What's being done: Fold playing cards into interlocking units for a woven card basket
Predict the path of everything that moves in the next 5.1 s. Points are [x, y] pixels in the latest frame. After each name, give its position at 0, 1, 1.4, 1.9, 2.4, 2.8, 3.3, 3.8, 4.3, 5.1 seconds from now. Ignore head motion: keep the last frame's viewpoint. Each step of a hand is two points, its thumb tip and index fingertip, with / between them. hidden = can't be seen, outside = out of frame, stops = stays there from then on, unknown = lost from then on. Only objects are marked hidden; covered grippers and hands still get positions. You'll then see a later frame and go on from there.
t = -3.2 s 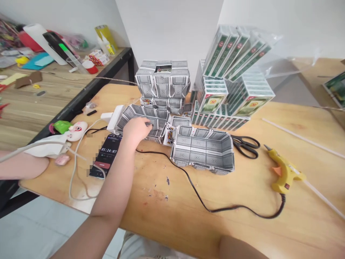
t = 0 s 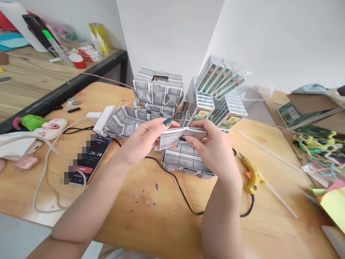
folded playing-card panel: [181, 137] [178, 140] [181, 142] [180, 144] [185, 147] [184, 147] [168, 123] [140, 127] [139, 116] [142, 120]
left hand: [170, 123]/[181, 126] [174, 151]/[181, 131] [176, 154]/[184, 134] [174, 155]/[183, 136] [179, 159]/[186, 140] [178, 157]/[184, 139] [166, 134]/[167, 117] [137, 134]/[138, 122] [135, 122]/[133, 119] [136, 123]/[139, 114]
right hand: [188, 137]/[191, 128] [190, 150]/[183, 130] [189, 155]/[183, 134] [188, 159]/[184, 140] [191, 160]/[185, 143] [191, 158]/[184, 142] [192, 142]/[190, 120] [197, 140]/[195, 131] [215, 139]/[211, 131] [211, 140]/[207, 132]

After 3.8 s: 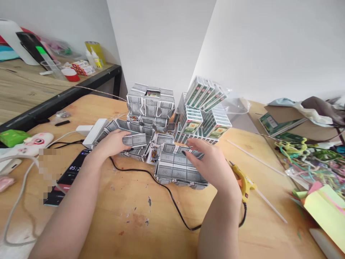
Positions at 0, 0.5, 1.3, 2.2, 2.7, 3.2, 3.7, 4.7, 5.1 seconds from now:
folded playing-card panel: [134, 140] [132, 130] [136, 133] [131, 131] stops
small stack of playing cards: [154, 153] [154, 153] [154, 153] [154, 153] hidden hidden hidden [160, 149] [161, 148]
left hand: [130, 147]/[131, 134] [129, 135]/[126, 132] [129, 136]/[132, 127] [150, 146]/[153, 140] [148, 156]/[161, 147] [153, 161]/[163, 145] [154, 158]/[157, 158] [154, 157]/[160, 154] [154, 155]/[160, 154]
right hand: [189, 152]/[186, 143] [205, 150]/[201, 142] [201, 151]/[198, 143] [199, 152]/[196, 145] [203, 154]/[194, 154] [200, 153]/[191, 156] [190, 156]/[186, 155] [163, 183]/[160, 185] [164, 181]/[162, 180]

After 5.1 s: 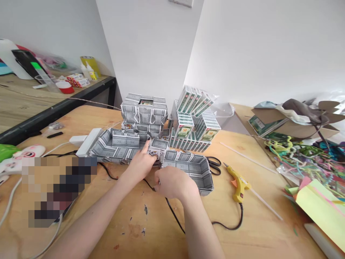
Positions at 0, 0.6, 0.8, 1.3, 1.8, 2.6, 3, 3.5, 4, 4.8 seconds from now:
woven playing-card basket: [189, 169] [189, 169] [189, 169] [189, 169] [189, 169] [189, 169] [189, 169] [180, 174] [183, 174] [122, 138]
small stack of playing cards: [155, 154] [147, 147] [150, 150] [176, 142] [178, 141] [184, 141] [184, 141] [188, 141] [199, 162] [224, 133]
left hand: [149, 162]/[155, 161] [146, 146]/[144, 147] [149, 147]/[148, 150] [125, 143]/[127, 137] [149, 165]/[158, 164] [149, 171]/[153, 170] [151, 170]/[156, 168] [153, 169]/[158, 170] [168, 171]/[164, 151] [89, 135]/[93, 129]
right hand: [159, 187]/[157, 186] [155, 172]/[155, 171] [153, 161]/[157, 140] [174, 149]/[179, 133] [176, 150]/[180, 132] [181, 149]/[186, 132] [181, 149]/[186, 132] [185, 148]/[190, 132] [198, 169]/[197, 161] [209, 146]/[224, 126]

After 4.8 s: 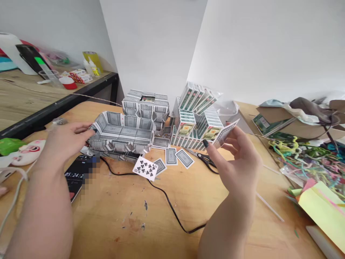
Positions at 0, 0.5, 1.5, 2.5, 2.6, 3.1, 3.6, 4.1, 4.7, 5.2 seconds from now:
small stack of playing cards: [227, 132] [216, 134] [210, 135] [186, 161] [186, 161] [183, 158] stops
ten of clubs card: [146, 168] [146, 168] [146, 168] [159, 173] [160, 166] [174, 159] stops
left hand: [91, 130]/[95, 125] [96, 125]/[99, 118] [130, 152]/[132, 149] [157, 177]/[157, 173] [158, 168]/[158, 170] [172, 158]/[173, 157] [174, 163]/[173, 158] [171, 160]/[166, 163] [169, 156]/[169, 158] [169, 157]/[170, 158]
right hand: [211, 144]/[227, 124] [205, 144]/[220, 124] [200, 145]/[216, 123] [183, 162]/[181, 159] [183, 162]/[182, 158] [181, 156]/[180, 155] [177, 161]/[178, 162] stops

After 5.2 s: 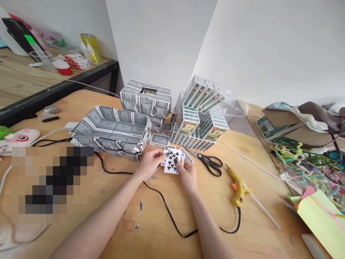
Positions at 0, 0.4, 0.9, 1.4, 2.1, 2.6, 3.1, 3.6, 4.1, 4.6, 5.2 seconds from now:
left hand: [168, 156]/[168, 157] [168, 156]/[167, 159] [169, 159]/[172, 157] [170, 160]/[172, 158] [173, 161]/[171, 160] [174, 162]/[170, 161] [169, 159]/[170, 160] [172, 159]/[171, 159] [173, 159]/[170, 162] [172, 158]/[170, 160] [171, 156]/[166, 161]

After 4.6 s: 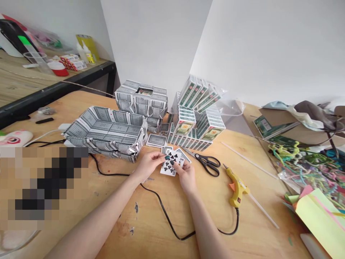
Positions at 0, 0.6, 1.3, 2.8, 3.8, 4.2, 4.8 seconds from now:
left hand: [168, 158]/[167, 161] [167, 157]/[163, 162] [167, 156]/[167, 160] [168, 159]/[161, 169] [171, 162]/[168, 173] [169, 159]/[166, 165] [167, 162]/[165, 166]
right hand: [174, 162]/[173, 162] [172, 164]/[172, 166] [177, 161]/[176, 158] [175, 162]/[174, 163] [179, 160]/[178, 163] [177, 161]/[175, 162] [179, 160]/[182, 152]

